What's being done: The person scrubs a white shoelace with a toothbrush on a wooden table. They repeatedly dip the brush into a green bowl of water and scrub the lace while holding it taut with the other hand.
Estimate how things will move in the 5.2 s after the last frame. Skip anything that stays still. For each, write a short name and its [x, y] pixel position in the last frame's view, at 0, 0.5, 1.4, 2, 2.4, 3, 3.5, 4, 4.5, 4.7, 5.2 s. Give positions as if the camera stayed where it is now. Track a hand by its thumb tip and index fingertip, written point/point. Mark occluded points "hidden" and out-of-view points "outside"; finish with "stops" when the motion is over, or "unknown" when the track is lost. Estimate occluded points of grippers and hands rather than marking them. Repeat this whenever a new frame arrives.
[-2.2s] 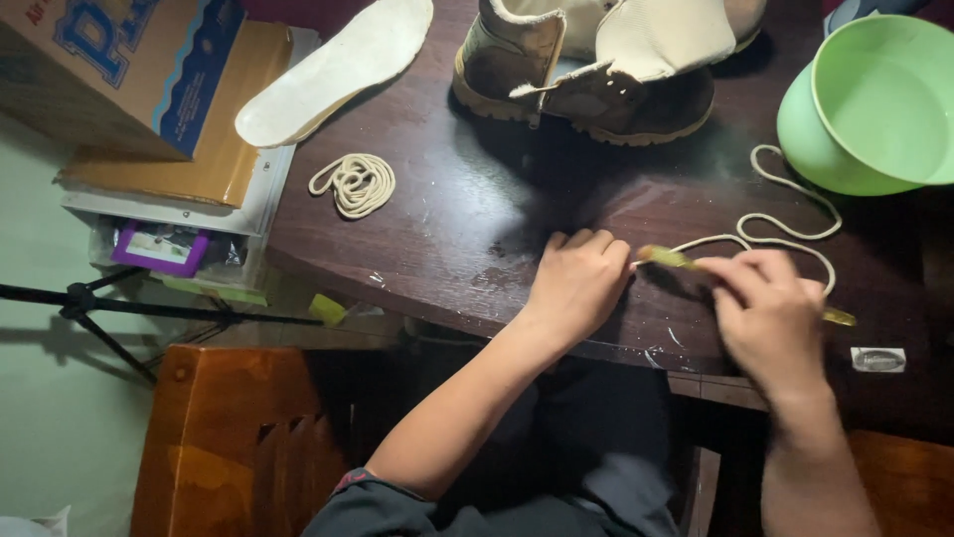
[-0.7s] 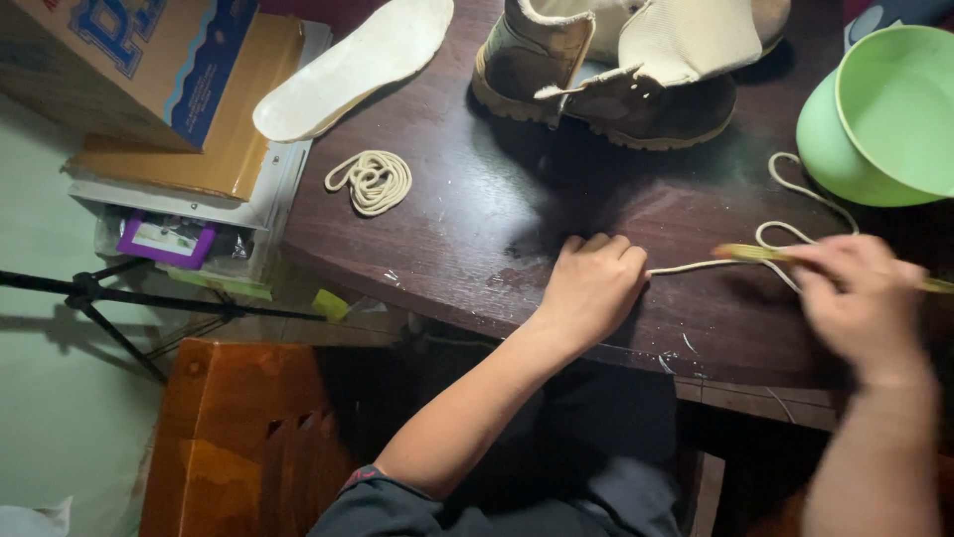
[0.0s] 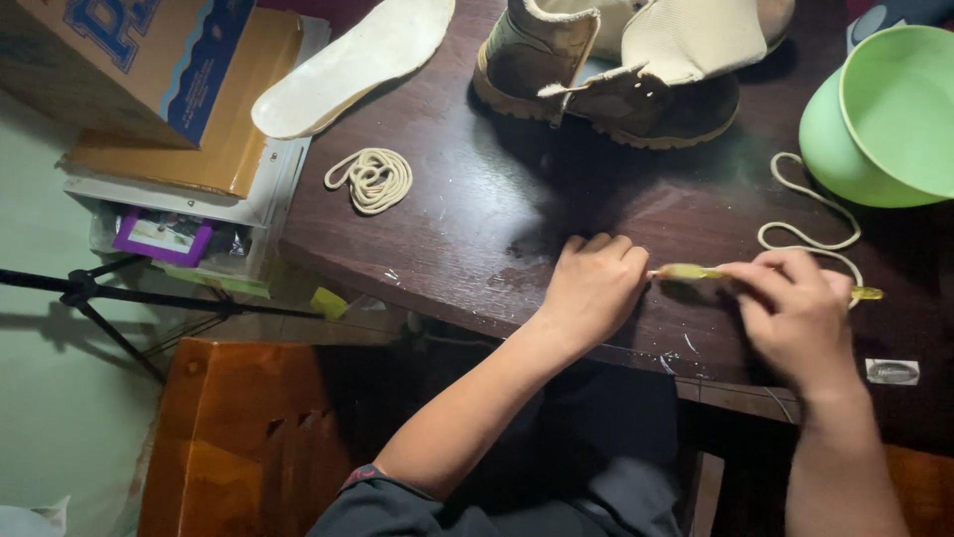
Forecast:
yellow toothbrush: [760, 280] [777, 281] [855, 307] [853, 304] [777, 300] [793, 301] [765, 290] [747, 289] [820, 309] [749, 297] [797, 310]
left hand: [646, 272]/[631, 275] [641, 270]/[630, 274] [646, 274]/[630, 274] [645, 272]/[629, 273] [645, 272]/[628, 274] [645, 273]/[628, 275] [645, 272]/[629, 274] [647, 273]/[630, 272] [646, 272]/[631, 274] [645, 269]/[629, 273] [606, 292]/[592, 299]
right hand: [756, 294]/[737, 271] [766, 289]/[751, 269] [837, 309]/[829, 289] [834, 304]/[825, 285] [762, 306]/[749, 283] [772, 302]/[759, 283] [745, 303]/[732, 280] [738, 294]/[721, 272] [795, 311]/[783, 289] [727, 300]/[716, 279] [771, 301]/[764, 287]

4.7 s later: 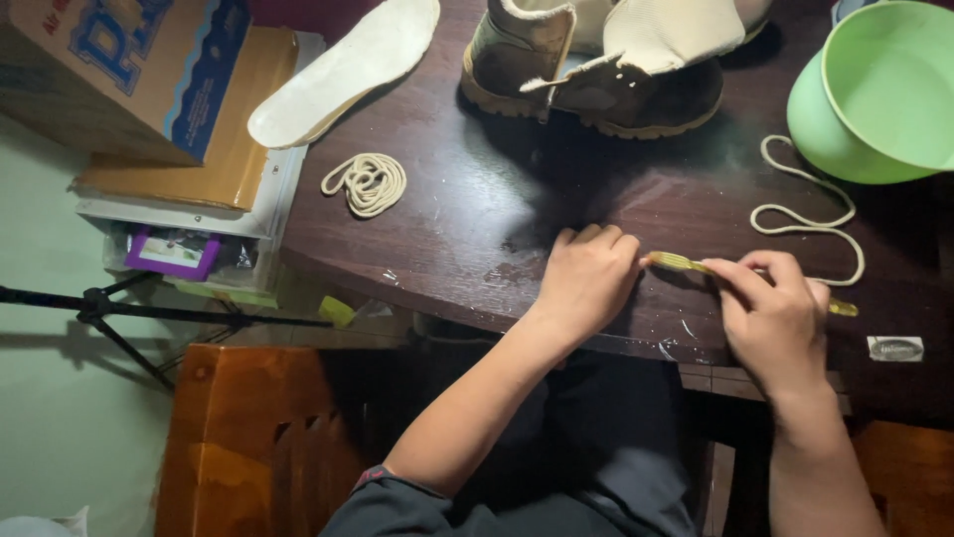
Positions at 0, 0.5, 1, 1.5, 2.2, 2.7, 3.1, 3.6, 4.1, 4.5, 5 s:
yellow toothbrush: [745, 282] [794, 293] [796, 294] [766, 287] [828, 293] [860, 273] [773, 275] [727, 275] [755, 268] [864, 282] [841, 285]
left hand: [639, 259]/[623, 264] [600, 283]/[586, 290] [587, 239]/[576, 237] [581, 248]/[575, 245] [620, 268]/[607, 266] stops
right hand: [724, 286]/[711, 266] [768, 286]/[759, 272] [769, 287]/[764, 269] [737, 284]/[730, 261] [802, 292]/[794, 271] [834, 266]/[826, 251] [745, 273]/[735, 260] [692, 267]/[697, 269] [717, 259]/[726, 263] [820, 267]/[839, 273] [785, 268]/[807, 271]

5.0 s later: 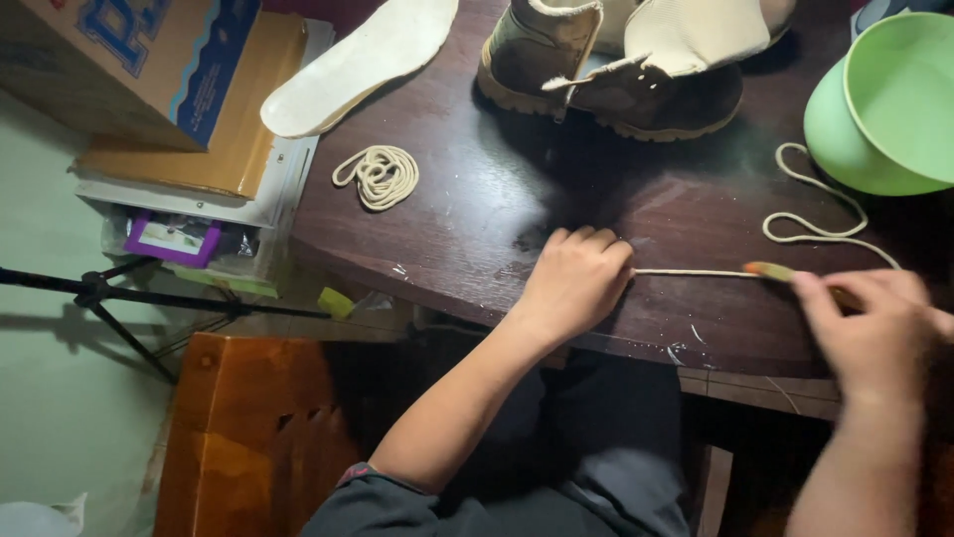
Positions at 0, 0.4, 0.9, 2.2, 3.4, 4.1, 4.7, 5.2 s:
yellow toothbrush: [850, 295] [763, 289] [734, 287] [767, 287] [782, 277] [851, 299] [860, 290] [863, 282]
left hand: [628, 268]/[613, 269] [626, 266]/[613, 268] [627, 268]/[613, 268] outside/[658, 26] [638, 53]/[650, 88] [635, 282]/[631, 278] stops
right hand: [793, 277]/[815, 281] [709, 275]/[726, 278] [686, 273]/[701, 279] [727, 272]/[734, 269] [766, 263]/[766, 266] [812, 278]/[819, 276] [819, 274]/[819, 273] [813, 267]/[820, 268]

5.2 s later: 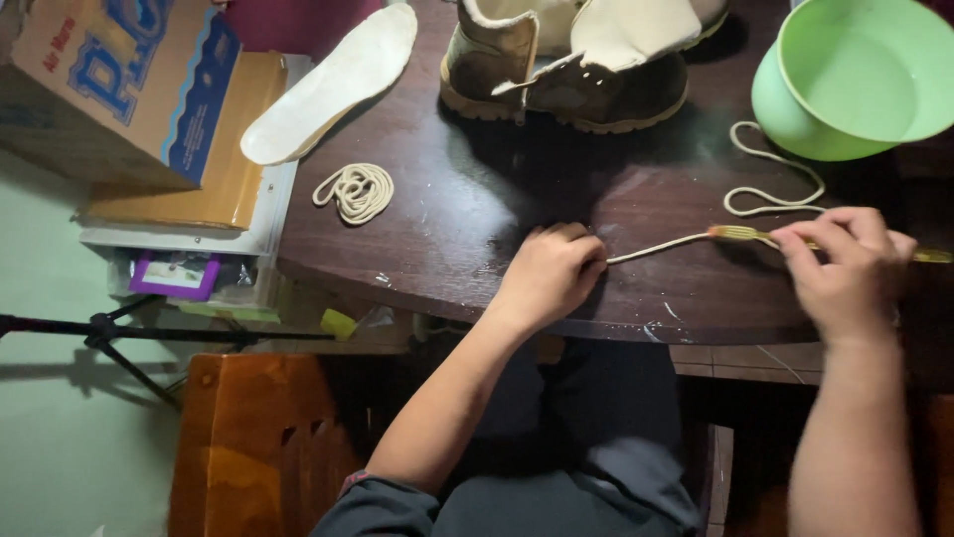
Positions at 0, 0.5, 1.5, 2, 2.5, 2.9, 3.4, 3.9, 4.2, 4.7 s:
yellow toothbrush: [823, 243] [798, 242] [785, 262] [764, 261] [753, 245] [720, 244] [721, 244] [699, 250] [808, 222] [826, 226]
uncoiled white shoelace: [775, 209] [772, 209] [757, 212] [750, 212] [731, 210] [733, 207] [758, 209] stops
left hand: [598, 265]/[595, 263] [598, 261]/[590, 264] [645, 248]/[630, 254] [606, 277]/[594, 271] [602, 270]/[591, 275] [604, 269]/[593, 275] stops
right hand: [776, 234]/[782, 234] [754, 238]/[764, 235] [757, 248]/[760, 252] [730, 250]/[732, 248] [714, 244]/[719, 240] [692, 250]/[695, 245] [687, 249]/[690, 242] [672, 255]/[674, 248] [762, 224]/[767, 221] [775, 223]/[780, 221]

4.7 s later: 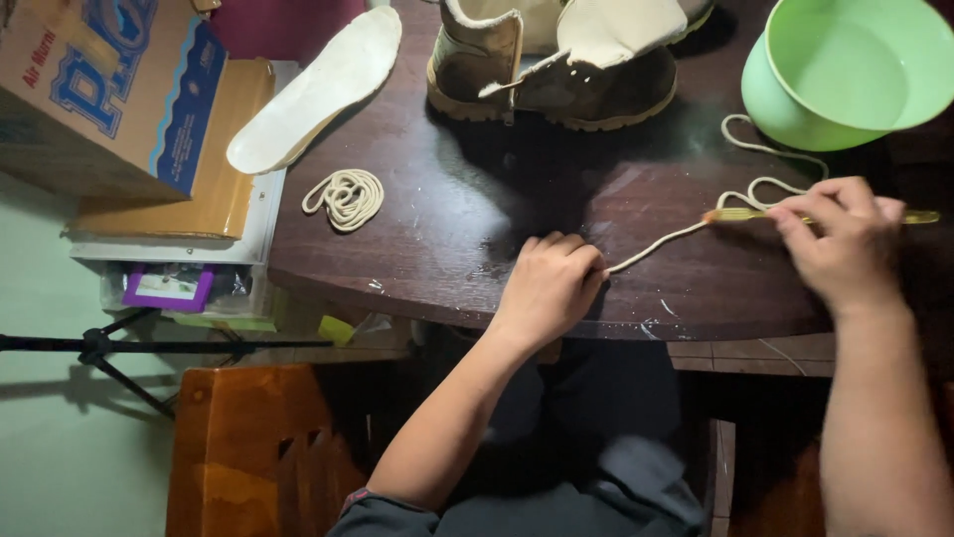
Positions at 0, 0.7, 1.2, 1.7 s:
yellow toothbrush: [820, 216] [735, 240] [760, 227] [783, 226]
right hand: [768, 216]/[774, 213] [701, 240]/[702, 239] [727, 224]/[730, 224] [748, 225]/[746, 223]

